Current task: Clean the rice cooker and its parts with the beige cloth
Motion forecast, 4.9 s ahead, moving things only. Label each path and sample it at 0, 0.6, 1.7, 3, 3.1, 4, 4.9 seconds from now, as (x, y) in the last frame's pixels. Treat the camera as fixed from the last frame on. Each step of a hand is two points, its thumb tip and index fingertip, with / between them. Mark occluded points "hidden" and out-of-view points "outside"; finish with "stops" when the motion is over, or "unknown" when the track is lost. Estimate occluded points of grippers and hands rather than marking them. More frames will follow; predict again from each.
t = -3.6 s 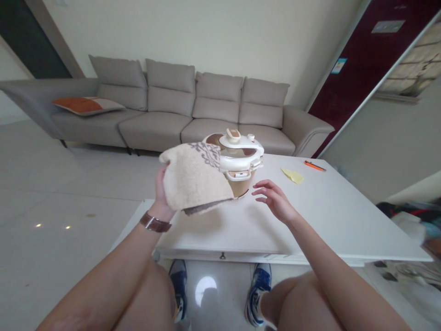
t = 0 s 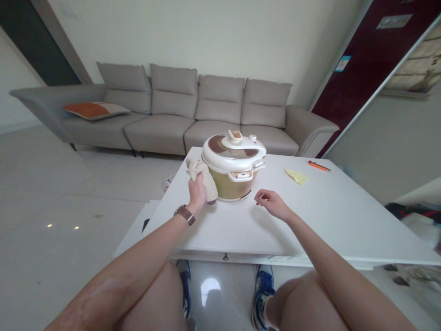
beige patterned cloth: (203, 179) (218, 188) (217, 160) (228, 154) (224, 154) (243, 170) (214, 180)
left hand: (202, 171)/(204, 170) (218, 187)/(219, 181) (224, 170)/(221, 158) (229, 158)/(228, 150) (223, 168)/(223, 154) (256, 195)/(263, 185) (210, 199)/(219, 190)
right hand: (256, 199)/(256, 202) (254, 201)/(254, 204) (257, 202)/(257, 204) (248, 223)/(244, 224) (247, 222)/(243, 224) (245, 229)/(241, 230) (251, 230)/(246, 230)

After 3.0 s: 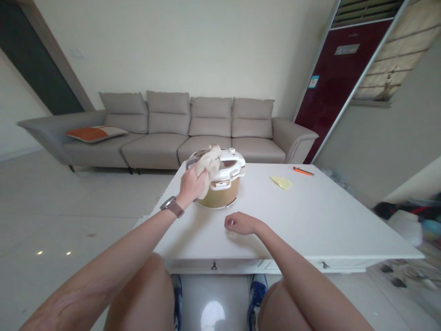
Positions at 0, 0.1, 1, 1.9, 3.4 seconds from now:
beige patterned cloth: (206, 166) (203, 166) (221, 179) (199, 190) (215, 202)
left hand: (206, 170)/(206, 163) (202, 179)/(202, 166) (233, 201)/(239, 191) (196, 209)/(204, 199) (216, 213)/(224, 207)
right hand: (229, 229)/(226, 230) (229, 228)/(226, 230) (227, 235)/(224, 237) (233, 236)/(229, 236) (254, 210)/(254, 213)

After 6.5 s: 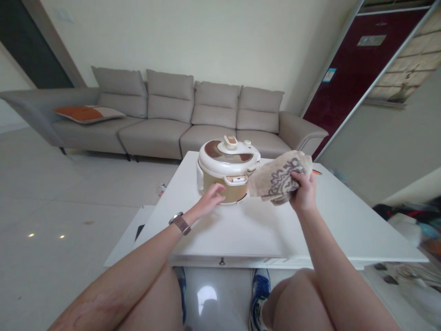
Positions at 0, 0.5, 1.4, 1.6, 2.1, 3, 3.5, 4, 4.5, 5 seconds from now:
beige patterned cloth: (280, 178) (249, 164) (250, 156) (247, 156) (254, 158) (250, 151) (251, 159) (250, 163) (255, 163) (244, 170)
left hand: (225, 198)/(225, 192) (223, 207)/(225, 207) (223, 209)/(225, 209) (224, 210)/(226, 211) (224, 213)/(226, 214) (225, 219)/(227, 220) (228, 223)/(231, 225) (229, 225)/(232, 226) (230, 229)/(233, 230) (232, 230)/(234, 232)
right hand: (291, 172)/(291, 165) (249, 167)/(250, 157) (248, 162)/(244, 155) (247, 161)/(244, 153) (250, 163)/(248, 154) (244, 154)/(240, 147) (250, 163)/(248, 151) (249, 186)/(252, 163) (255, 185)/(253, 167) (242, 193)/(233, 175)

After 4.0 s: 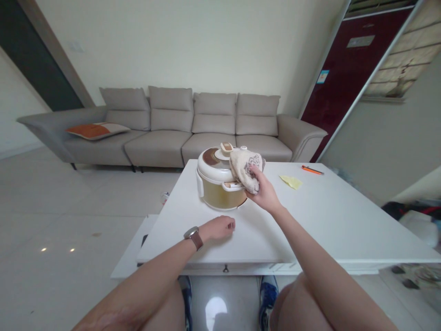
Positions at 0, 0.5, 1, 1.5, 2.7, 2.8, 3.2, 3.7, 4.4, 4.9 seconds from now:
beige patterned cloth: (247, 168) (251, 169) (241, 175) (229, 176) (244, 178) (250, 178) (286, 181) (255, 188) (248, 198) (248, 203)
left hand: (231, 230)/(234, 232) (232, 235)/(235, 236) (233, 236)/(236, 238) (235, 236)/(238, 238) (234, 237)/(238, 238) (234, 237)/(238, 238) (234, 238)/(238, 239) (235, 238)/(239, 239) (234, 238)/(239, 240) (227, 231)/(229, 234)
right hand: (247, 191)/(248, 169) (253, 189)/(250, 172) (241, 198)/(231, 181) (228, 198)/(215, 186) (256, 197)/(248, 186) (262, 190)/(258, 183) (291, 180)/(294, 175) (251, 194)/(252, 185) (252, 192)/(250, 187) (250, 196)/(249, 191)

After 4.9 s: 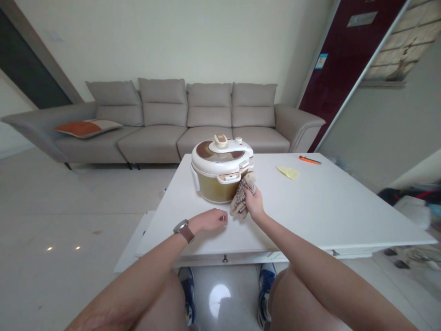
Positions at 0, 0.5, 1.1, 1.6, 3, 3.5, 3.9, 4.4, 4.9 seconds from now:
beige patterned cloth: (243, 195) (224, 203) (244, 189) (232, 194) (245, 194) (236, 198) (227, 202) (216, 208) (248, 188)
left hand: (223, 223)/(225, 226) (199, 212)/(201, 214) (196, 201)/(197, 204) (202, 200)/(202, 203) (199, 200)/(200, 202) (200, 203)/(201, 204) (200, 203)/(201, 204) (197, 199)/(198, 201) (197, 200)/(197, 202)
right hand: (245, 188)/(244, 183) (230, 194)/(230, 190) (249, 182)/(249, 178) (242, 187)/(237, 183) (250, 187)/(250, 183) unknown

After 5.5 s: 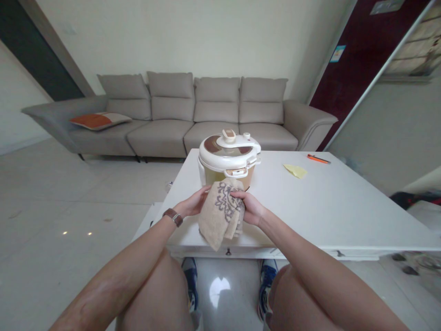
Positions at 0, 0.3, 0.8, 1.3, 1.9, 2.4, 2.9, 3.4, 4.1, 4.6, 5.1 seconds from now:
beige patterned cloth: (222, 212) (225, 207) (212, 202) (184, 145) (207, 148) (206, 154) (195, 170) (204, 177) (212, 198) (240, 207) (223, 193)
left hand: (214, 188)/(219, 200) (207, 187)/(220, 191) (196, 186)/(207, 186) (197, 154)/(192, 143) (213, 160)/(214, 147) (209, 168)/(210, 154) (203, 173)/(202, 170) (213, 180)/(211, 173) (205, 187)/(206, 188) (233, 191)/(235, 190) (208, 179)/(214, 176)
right hand: (230, 196)/(224, 194) (235, 190)/(229, 189) (238, 187)/(238, 181) (247, 184)/(248, 180) (247, 184)/(247, 182) (246, 190)/(245, 188) (247, 191)/(246, 190) (243, 193)/(242, 193) (244, 194)/(243, 195) (257, 183)/(256, 184) (260, 186)/(260, 187)

